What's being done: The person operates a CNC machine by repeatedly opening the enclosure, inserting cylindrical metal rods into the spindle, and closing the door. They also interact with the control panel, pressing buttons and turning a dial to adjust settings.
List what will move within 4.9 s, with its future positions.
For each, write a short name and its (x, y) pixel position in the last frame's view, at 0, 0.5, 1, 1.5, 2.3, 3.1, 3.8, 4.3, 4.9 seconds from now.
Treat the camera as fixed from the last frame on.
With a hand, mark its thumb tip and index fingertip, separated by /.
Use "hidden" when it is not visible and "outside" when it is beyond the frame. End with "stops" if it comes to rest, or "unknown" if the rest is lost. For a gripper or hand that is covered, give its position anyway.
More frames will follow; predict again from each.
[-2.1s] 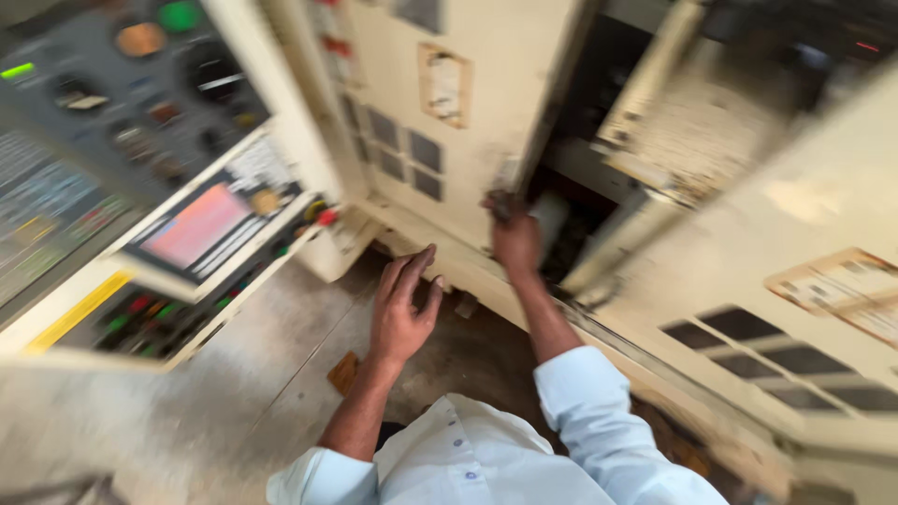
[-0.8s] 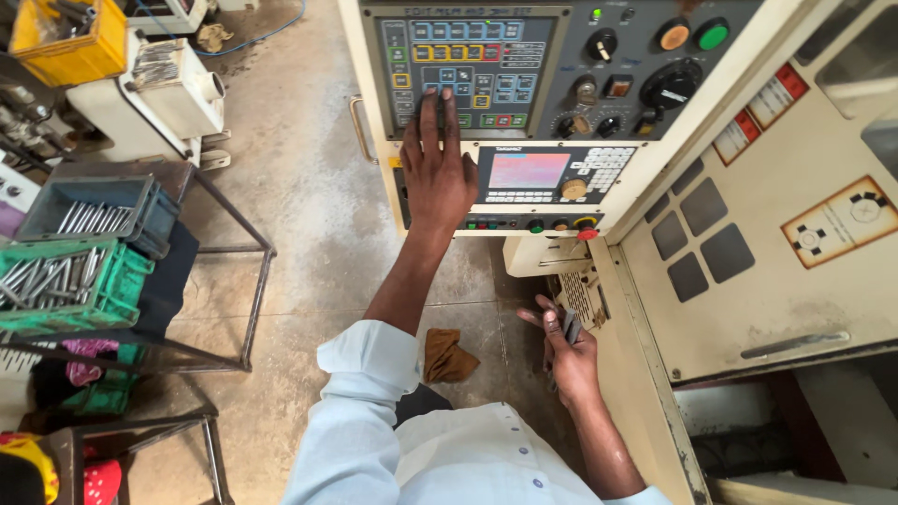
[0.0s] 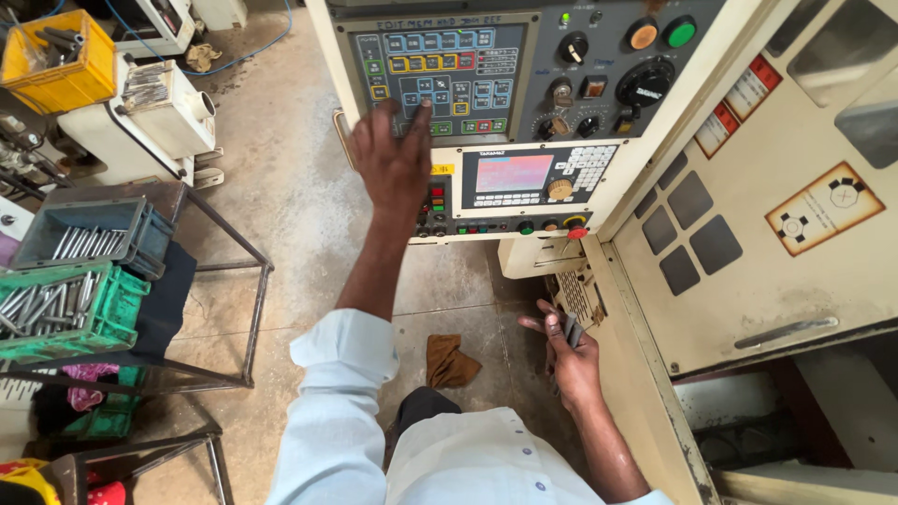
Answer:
bunch of cylindrical metal rods: (571, 331) (565, 349) (559, 351) (550, 344) (507, 341) (506, 350) (534, 343) (550, 344) (554, 341)
left hand: (424, 125)/(428, 101) (403, 129)/(408, 117) (410, 127)/(416, 109) (407, 135)/(423, 116) (428, 140)/(436, 118) (420, 140)/(419, 108) (420, 135)/(422, 106) (437, 144)/(427, 104) (441, 147)/(427, 105)
right hand: (551, 316)/(542, 305) (546, 334)/(535, 319) (540, 337)/(529, 324) (529, 328)/(517, 315) (481, 322)/(474, 308) (484, 335)/(478, 322) (509, 329)/(501, 321) (525, 329)/(516, 318) (529, 327)/(519, 316)

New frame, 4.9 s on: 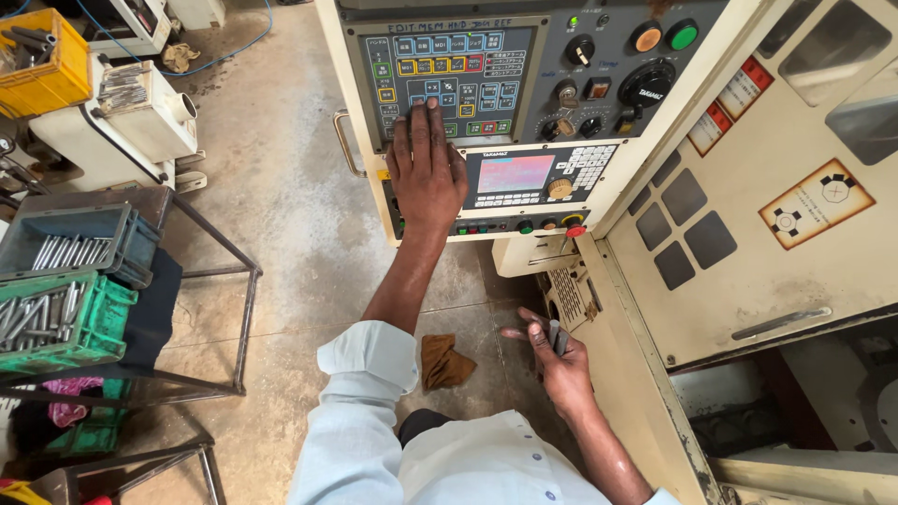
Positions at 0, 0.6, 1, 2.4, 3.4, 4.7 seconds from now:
bunch of cylindrical metal rods: (557, 338) (646, 249) (693, 111) (616, 240) (506, 345) (509, 350)
right hand: (533, 325)/(522, 314) (618, 230)/(620, 220) (669, 87)/(683, 58) (589, 223)/(573, 216) (481, 341)/(467, 338) (485, 345)/(471, 340)

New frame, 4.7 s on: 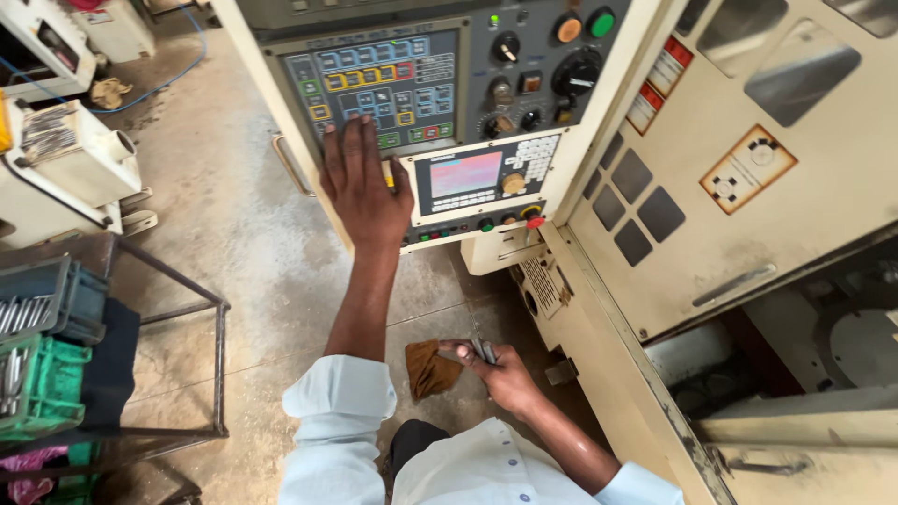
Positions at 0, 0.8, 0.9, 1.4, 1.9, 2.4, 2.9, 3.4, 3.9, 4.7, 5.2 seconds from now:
bunch of cylindrical metal rods: (483, 351) (485, 350) (484, 350) (585, 44) (562, 2) outside (520, 200) (494, 294) (497, 313) (497, 315) (485, 319)
left hand: (390, 160)/(365, 119) (392, 162)/(368, 120) (391, 160)/(367, 119) (393, 161)/(368, 119) (392, 161)/(369, 123) (392, 159)/(368, 120) (390, 157)/(368, 115) (392, 156)/(367, 112) (436, 145)/(419, 93) (404, 162)/(383, 118) (399, 157)/(380, 109)
right hand: (457, 349)/(444, 346) (461, 350)/(447, 350) (460, 351)/(447, 353) (559, 29)/outside outside outside (495, 187)/(484, 163) (468, 293)/(460, 280) (473, 312)/(462, 297) (475, 316)/(464, 299) (462, 321)/(450, 308)

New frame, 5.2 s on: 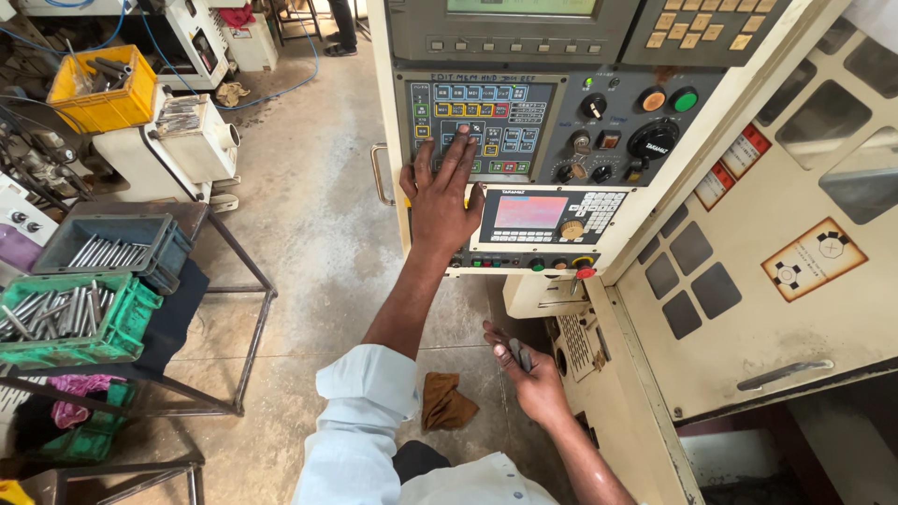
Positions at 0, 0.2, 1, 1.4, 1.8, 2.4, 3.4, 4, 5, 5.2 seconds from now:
bunch of cylindrical metal rods: (521, 355) (519, 356) (515, 354) (514, 355) (512, 354) (516, 360) (562, 362) (576, 369) (564, 354) (577, 353)
left hand: (476, 189)/(470, 144) (475, 192)/(471, 143) (476, 192)/(473, 143) (476, 189)/(474, 149) (474, 186)/(476, 149) (475, 190)/(475, 144) (535, 174)/(530, 158) (485, 153)/(484, 130) (581, 174)/(587, 144) (637, 150)/(649, 120)
right hand: (498, 351)/(489, 337) (496, 352)/(487, 339) (494, 350)/(483, 338) (492, 351)/(482, 340) (490, 350)/(479, 338) (493, 356)/(483, 342) (539, 353)/(533, 335) (553, 359)/(543, 344) (541, 338)/(533, 322) (553, 340)/(546, 321)

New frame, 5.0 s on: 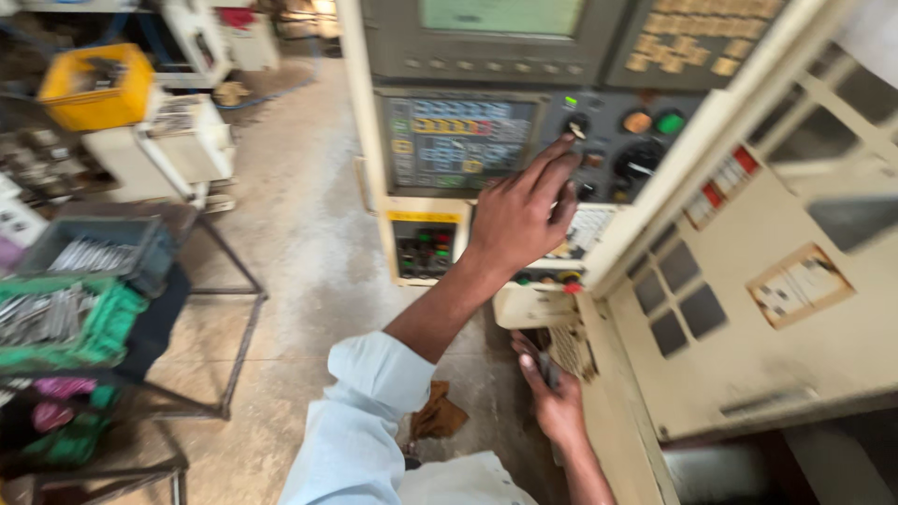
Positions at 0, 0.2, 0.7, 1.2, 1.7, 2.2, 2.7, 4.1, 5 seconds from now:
bunch of cylindrical metal rods: (547, 372) (560, 372) (590, 357) (601, 342) (601, 348) (597, 350) (588, 330) (618, 350) (599, 349)
left hand: (564, 193)/(570, 162) (619, 172)/(630, 142) (644, 137)/(653, 100) (686, 161)/(703, 124) (691, 162)/(699, 131) (669, 109)/(671, 79) (660, 107)/(663, 71) (694, 146)/(702, 116) (620, 183)/(611, 157)
right hand: (525, 355)/(518, 338) (536, 359)/(530, 338) (563, 335)/(555, 314) (578, 320)/(573, 299) (580, 326)/(573, 310) (570, 328)/(567, 311) (564, 311)/(557, 293) (590, 327)/(586, 307) (569, 329)/(564, 308)

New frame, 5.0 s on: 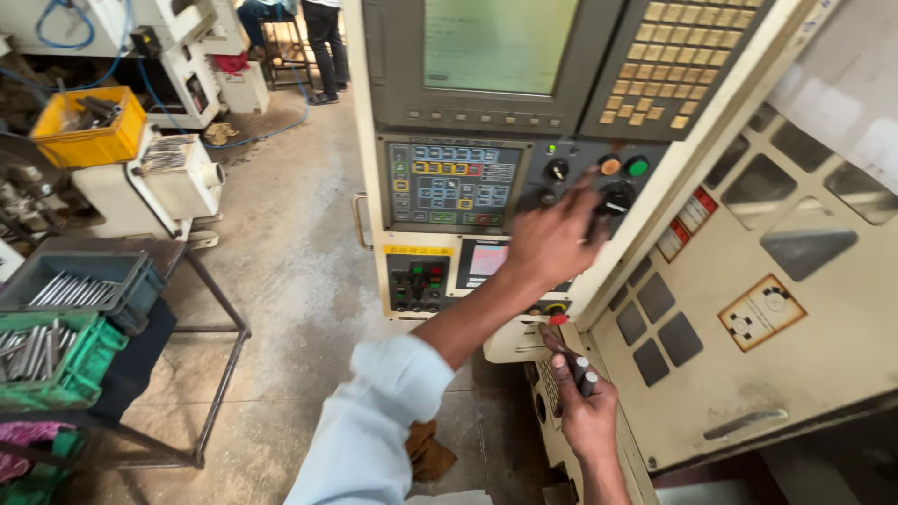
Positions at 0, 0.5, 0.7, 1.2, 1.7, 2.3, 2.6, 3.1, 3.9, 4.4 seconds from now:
bunch of cylindrical metal rods: (584, 376) (525, 366) (530, 371) (576, 402) (609, 421) (558, 388) (519, 380) (516, 381) (534, 398) (568, 416)
left hand: (596, 221)/(588, 197) (456, 204)/(447, 186) (460, 199)/(444, 171) (623, 223)/(621, 191) (661, 199)/(666, 165) (526, 245)/(516, 229) (440, 218)/(436, 216) (444, 231)/(438, 227) (516, 285)/(517, 276) (550, 267)/(549, 256)
right hand: (555, 357)/(550, 338) (499, 354)/(490, 337) (504, 359)/(495, 342) (550, 381)/(545, 362) (584, 398)/(580, 380) (530, 373)/(523, 352) (491, 369)/(485, 351) (490, 370)/(483, 354) (509, 386)/(501, 370) (544, 400)/(536, 382)

